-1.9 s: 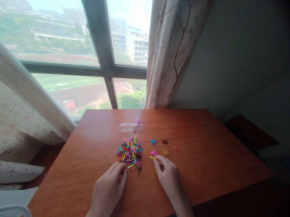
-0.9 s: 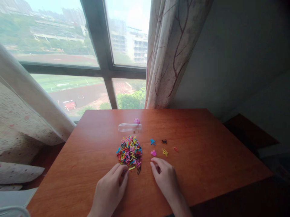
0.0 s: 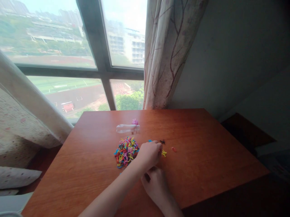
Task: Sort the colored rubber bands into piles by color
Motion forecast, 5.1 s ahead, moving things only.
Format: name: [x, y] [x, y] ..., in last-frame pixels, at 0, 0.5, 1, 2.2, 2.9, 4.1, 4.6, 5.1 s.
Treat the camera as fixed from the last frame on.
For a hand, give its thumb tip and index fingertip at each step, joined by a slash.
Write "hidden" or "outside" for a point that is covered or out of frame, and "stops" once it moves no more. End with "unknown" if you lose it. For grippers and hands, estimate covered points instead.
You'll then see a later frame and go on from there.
black rubber band: hidden hidden [137, 173] [165, 144] [163, 144] stops
blue rubber band: hidden hidden hidden hidden hidden hidden [132, 163] [123, 171]
left hand: [158, 151]/[160, 153] [145, 155]/[147, 157] [132, 176]/[135, 177] [133, 172]/[136, 172] [132, 173]/[136, 174] [151, 144]/[153, 145] [129, 169]/[133, 170] [120, 175]/[121, 174]
right hand: [146, 174]/[142, 175] [144, 172]/[140, 176] [143, 173]/[139, 173] [168, 143]/[167, 146] [166, 144]/[164, 145] [154, 166]/[149, 168] [152, 166]/[149, 169] [147, 168]/[144, 170]

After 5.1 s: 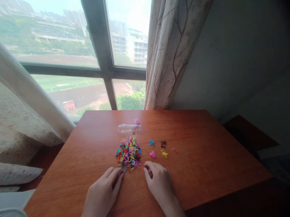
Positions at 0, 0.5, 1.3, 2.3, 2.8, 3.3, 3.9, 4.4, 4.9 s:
blue rubber band: [125, 171] [126, 171] [153, 142] hidden hidden hidden hidden hidden hidden
pink rubber band: [138, 166] [138, 166] [138, 166] [138, 166] [140, 163] [153, 157] [149, 157] stops
left hand: [121, 175]/[123, 174] [123, 175]/[125, 174] [150, 142]/[150, 144] [127, 170]/[130, 168] [127, 170]/[130, 169] [127, 170]/[130, 169] [127, 171]/[130, 170] [127, 171]/[130, 170] [125, 170]/[128, 168]
right hand: [148, 169]/[145, 171] [147, 170]/[143, 171] [148, 170]/[142, 170] [142, 169]/[140, 171] [145, 166]/[143, 169] [155, 158]/[154, 162] [152, 164]/[146, 163] [150, 165]/[146, 163] [137, 171]/[135, 170]

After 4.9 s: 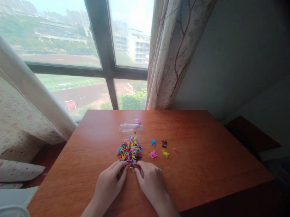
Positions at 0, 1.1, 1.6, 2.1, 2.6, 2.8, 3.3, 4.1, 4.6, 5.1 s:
black rubber band: [135, 165] [140, 163] [165, 145] [164, 145] hidden hidden hidden hidden hidden hidden
orange-red rubber band: hidden hidden hidden hidden hidden hidden [124, 165] [127, 168] [160, 152] [175, 150]
left hand: [126, 169]/[129, 167] [126, 169]/[129, 166] [126, 169]/[129, 167] [126, 169]/[129, 167] [126, 169]/[129, 167] [126, 169]/[129, 167] [122, 169]/[125, 166] [124, 172]/[127, 171] [158, 153]/[160, 155] [174, 149]/[173, 144]
right hand: [138, 170]/[136, 169] [146, 163]/[144, 165] [169, 145]/[167, 146] [169, 151]/[164, 149] [170, 152]/[166, 154] [170, 152]/[166, 154] [147, 166]/[142, 166] [139, 171]/[136, 176] [142, 174]/[137, 176] [141, 176]/[137, 174]

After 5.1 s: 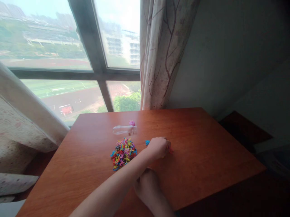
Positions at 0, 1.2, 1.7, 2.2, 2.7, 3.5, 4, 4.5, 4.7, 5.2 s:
pink rubber band: hidden [128, 175] [138, 164] [148, 157] [147, 156] hidden hidden hidden hidden hidden
yellow rubber band: hidden hidden hidden hidden hidden hidden [128, 168] [131, 164] [134, 164] [160, 155]
left hand: [169, 149]/[168, 143] [118, 175]/[122, 173] [119, 174]/[123, 174] [118, 174]/[122, 174] [115, 171]/[118, 168] [120, 175]/[125, 171] [120, 175]/[125, 173] stops
right hand: [137, 178]/[132, 176] [134, 174]/[130, 176] [142, 164]/[141, 168] [150, 156]/[150, 160] [147, 161]/[144, 164] [132, 170]/[131, 170] [132, 171]/[128, 168] [133, 167]/[130, 170] [137, 166]/[133, 168] [163, 157]/[162, 160]

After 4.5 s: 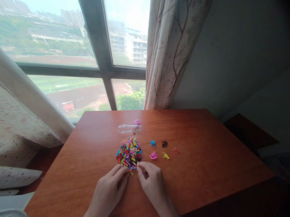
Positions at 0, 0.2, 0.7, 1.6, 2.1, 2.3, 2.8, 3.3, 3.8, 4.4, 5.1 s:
yellow rubber band: [137, 164] [140, 163] [166, 156] [166, 157] hidden hidden hidden hidden hidden hidden hidden
orange-red rubber band: hidden hidden hidden hidden [125, 169] [124, 169] [136, 173] [177, 152] [176, 152] [176, 152] hidden
left hand: [127, 174]/[130, 173] [126, 174]/[130, 173] [125, 174]/[130, 174] [126, 174]/[129, 172] [124, 172]/[127, 171] [124, 171]/[125, 171] [134, 174]/[136, 174] [127, 175]/[130, 174] [125, 177]/[129, 175] [126, 178]/[130, 177] [125, 178]/[129, 173]
right hand: [139, 167]/[136, 169] [143, 166]/[139, 168] [169, 158]/[168, 161] [140, 175]/[137, 181] [140, 176]/[137, 180] [140, 176]/[137, 180] [137, 177]/[135, 176] [179, 154]/[178, 156] [174, 156]/[172, 158] [136, 177]/[133, 181] [144, 178]/[142, 182]

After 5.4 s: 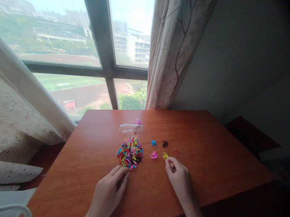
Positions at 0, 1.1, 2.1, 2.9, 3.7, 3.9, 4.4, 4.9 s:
pink rubber band: hidden [128, 168] [130, 168] [154, 154] [154, 155] hidden hidden hidden
blue rubber band: hidden hidden [134, 167] [134, 167] [134, 167] [134, 167] [134, 166] [147, 154]
left hand: [127, 176]/[130, 173] [126, 176]/[129, 172] [128, 171]/[131, 169] [148, 158]/[149, 161] [126, 169]/[130, 169] [124, 174]/[129, 172] stops
right hand: [168, 161]/[166, 164] [155, 166]/[152, 168] [145, 174]/[143, 179] [147, 176]/[144, 180] [144, 175]/[141, 179] [142, 173]/[139, 174] [138, 168]/[135, 169] [152, 155]/[149, 158]

